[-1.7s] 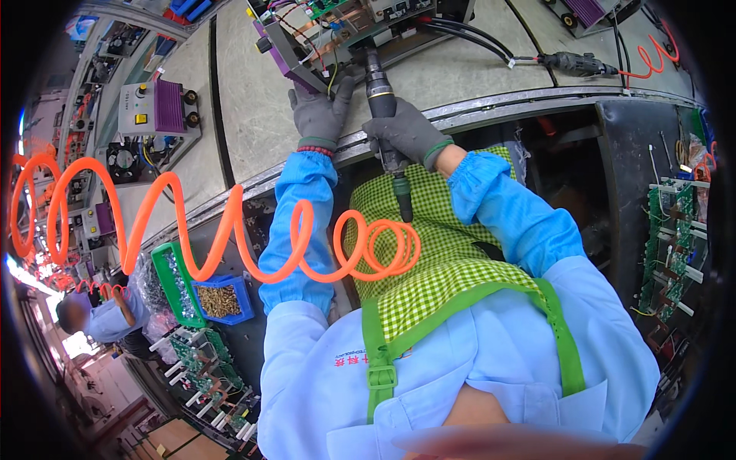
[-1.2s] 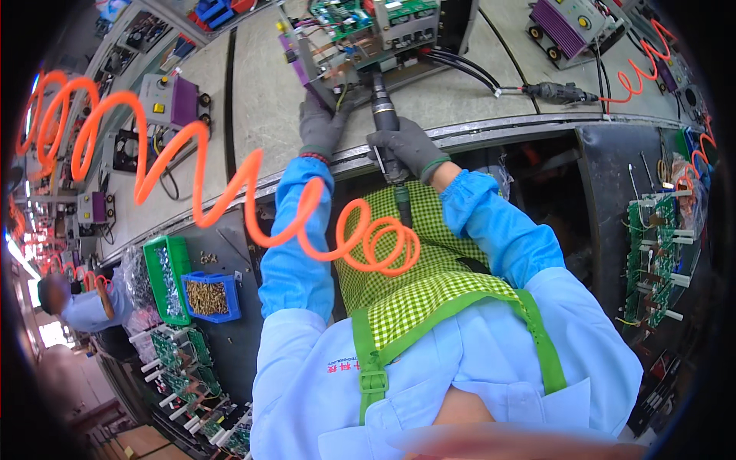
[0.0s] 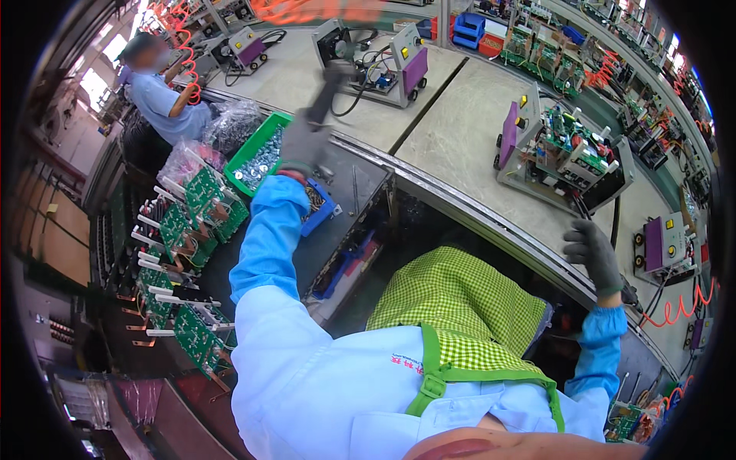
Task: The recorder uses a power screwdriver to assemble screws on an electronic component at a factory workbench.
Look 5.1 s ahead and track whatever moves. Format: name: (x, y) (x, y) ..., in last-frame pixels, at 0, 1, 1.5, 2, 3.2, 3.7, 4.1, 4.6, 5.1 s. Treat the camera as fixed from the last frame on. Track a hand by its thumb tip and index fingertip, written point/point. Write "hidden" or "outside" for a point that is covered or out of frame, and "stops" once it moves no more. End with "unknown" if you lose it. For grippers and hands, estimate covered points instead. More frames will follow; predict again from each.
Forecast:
black pneumatic driver with silver ring: (320, 108) (262, 137) stops
gray pneumatic screwdriver with long red-banded bit: (628, 294) (621, 285) (623, 290) (629, 300) (560, 330) (578, 320) (558, 308) (561, 297) (552, 296)
black cable pair with white connector: (584, 212) (584, 212) (584, 212) (584, 212) (584, 212) (548, 243) (552, 193) (563, 199) (558, 197)
left hand: (331, 128)/(315, 118) (282, 142)/(270, 133) (305, 193)/(295, 185) (304, 196)/(297, 194) (578, 243)/(579, 238) (571, 226)/(569, 229) (566, 212)/(563, 216) (582, 210)/(575, 222) (573, 220)/(565, 227)
right hand: (592, 224)/(575, 223) (614, 293)/(629, 275) (617, 300)/(626, 294) (629, 301)/(625, 300) (541, 355)/(541, 344) (558, 346)/(562, 327) (541, 332)/(542, 321) (543, 322)/(543, 307) (531, 320)/(540, 304)

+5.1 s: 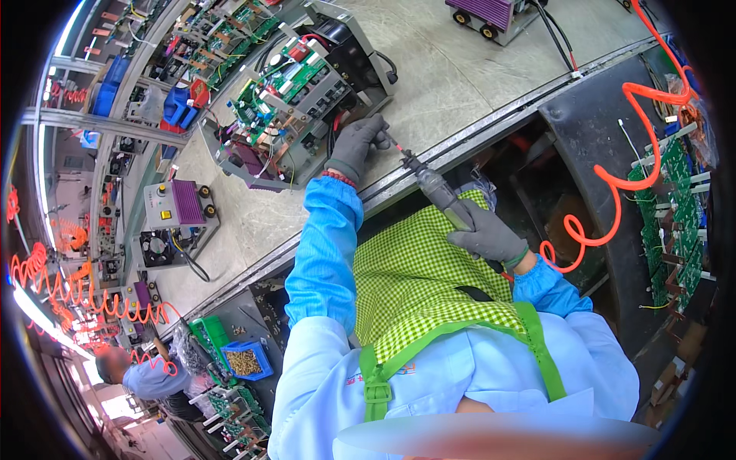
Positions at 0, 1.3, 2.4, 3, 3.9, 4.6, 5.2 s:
gray pneumatic screwdriver with long red-banded bit: (444, 198) (436, 166) (407, 187) (417, 181) (403, 181) (421, 183) (416, 182)
black cable pair with white connector: (332, 136) (334, 148) (328, 138) (373, 179) (373, 179) (373, 179) (370, 190)
left hand: (379, 114)/(385, 125) (376, 126)/(361, 122) (364, 142)/(352, 128) (368, 106)/(370, 101) (385, 97)/(388, 90) (382, 95)/(383, 92) (366, 134)/(346, 106)
right hand: (452, 239)/(451, 207) (440, 178)/(436, 193) (404, 196)/(399, 209) (415, 191)/(412, 205) (406, 188)/(403, 204) (423, 183)/(418, 203) (415, 187)/(405, 205)

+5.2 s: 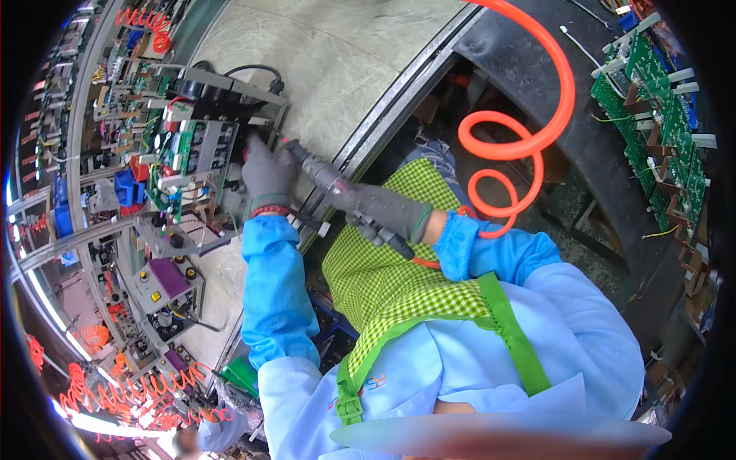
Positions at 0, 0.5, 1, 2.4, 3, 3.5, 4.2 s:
gray pneumatic screwdriver with long red-banded bit: (338, 189) (349, 160) (335, 186) (361, 172) (335, 242) (341, 263) (338, 282)
black cable pair with white connector: (299, 215) (242, 178) (249, 177) (281, 186) stops
left hand: (282, 151)/(254, 134) (278, 150)/(258, 124) (282, 146)/(262, 120) (274, 292)/(259, 283) (255, 347)/(253, 347) (241, 337)/(239, 337) (220, 261)/(233, 263)
right hand: (335, 199)/(340, 213) (352, 164)/(355, 189) (335, 192)/(342, 210) (396, 212)/(375, 185) (373, 273)/(355, 243) (373, 295)/(361, 265) (375, 318)/(356, 288)

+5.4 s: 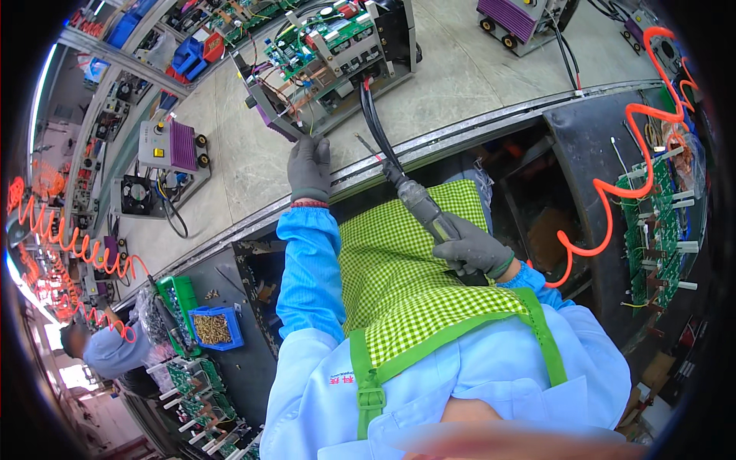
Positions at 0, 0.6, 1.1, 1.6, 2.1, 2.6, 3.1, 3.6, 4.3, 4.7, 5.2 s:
gray pneumatic screwdriver with long red-banded bit: (425, 212) (416, 201) (400, 195) (376, 192) (368, 192) (368, 200) (368, 202) (368, 200) (368, 196) (373, 200) (407, 212)
thin yellow ground wire: (308, 124) (311, 119) (312, 122) (304, 122) (302, 121) (294, 118) (295, 117) (298, 116) (303, 115) (305, 114) (309, 109)
left hand: (305, 137)/(311, 137) (324, 124)/(325, 123) (325, 128)/(327, 127) (320, 128)/(317, 130) (318, 125)/(315, 126) (318, 118)/(312, 123) (319, 117)/(312, 124) (320, 120)/(313, 124) (323, 121)/(316, 124) (329, 119)/(319, 124) (332, 117)/(319, 120)
right hand: (435, 253)/(432, 232) (424, 239)/(419, 218) (404, 229)/(404, 212) (373, 225)/(377, 209) (363, 221)/(368, 213) (358, 216)/(361, 217) (358, 215)/(360, 214) (358, 213)/(361, 212) (362, 213)/(364, 209) (372, 228)/(376, 219) (417, 252)/(417, 235)

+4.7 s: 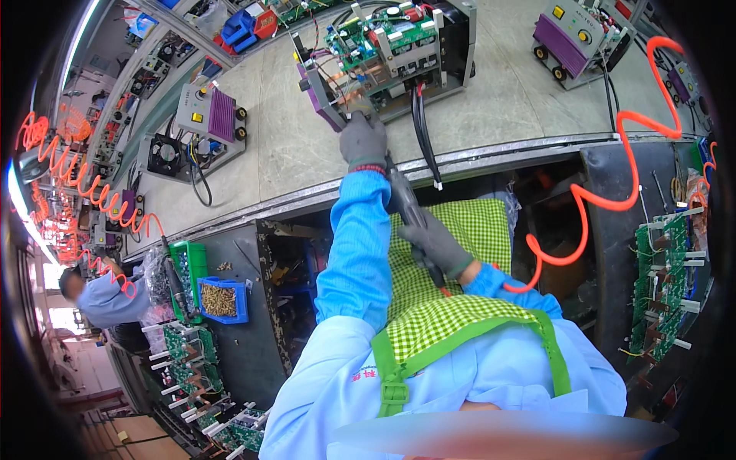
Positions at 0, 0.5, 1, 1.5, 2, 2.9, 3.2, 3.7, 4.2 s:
gray pneumatic screwdriver with long red-banded bit: (407, 205) (438, 222) (445, 224) (487, 232) (578, 191) (575, 162) stops
left hand: (374, 116)/(362, 119) (376, 115)/(363, 115) (374, 112)/(363, 118) (380, 116)/(363, 110) (385, 119)/(364, 96) (395, 158)/(392, 147) (392, 160)/(389, 149) stops
right hand: (400, 232)/(404, 224) (439, 264)/(441, 246) (448, 264)/(447, 246) (499, 271)/(498, 238) (573, 209)/(593, 199) (518, 177)/(503, 130) (500, 176)/(487, 129) (487, 173)/(483, 124) (487, 173)/(485, 125)

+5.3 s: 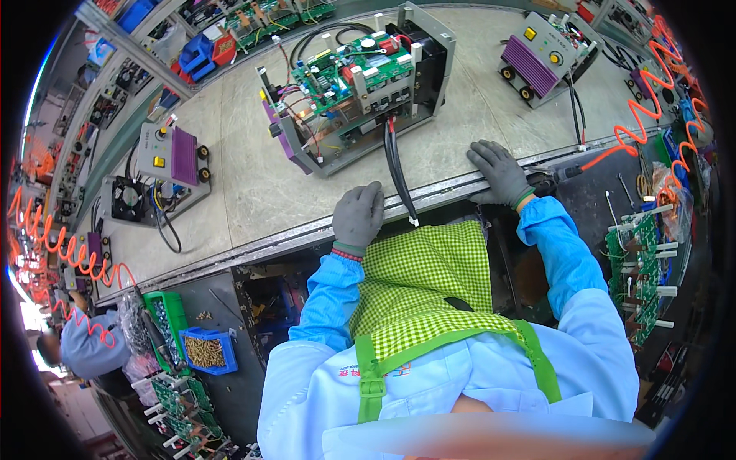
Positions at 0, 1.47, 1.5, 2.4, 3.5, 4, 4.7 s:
right hand: (476, 196)/(471, 152) (477, 193)/(473, 150) (477, 193)/(473, 150) (477, 193)/(473, 150) (468, 200)/(459, 154) (454, 203)/(434, 159) (454, 203)/(434, 160)

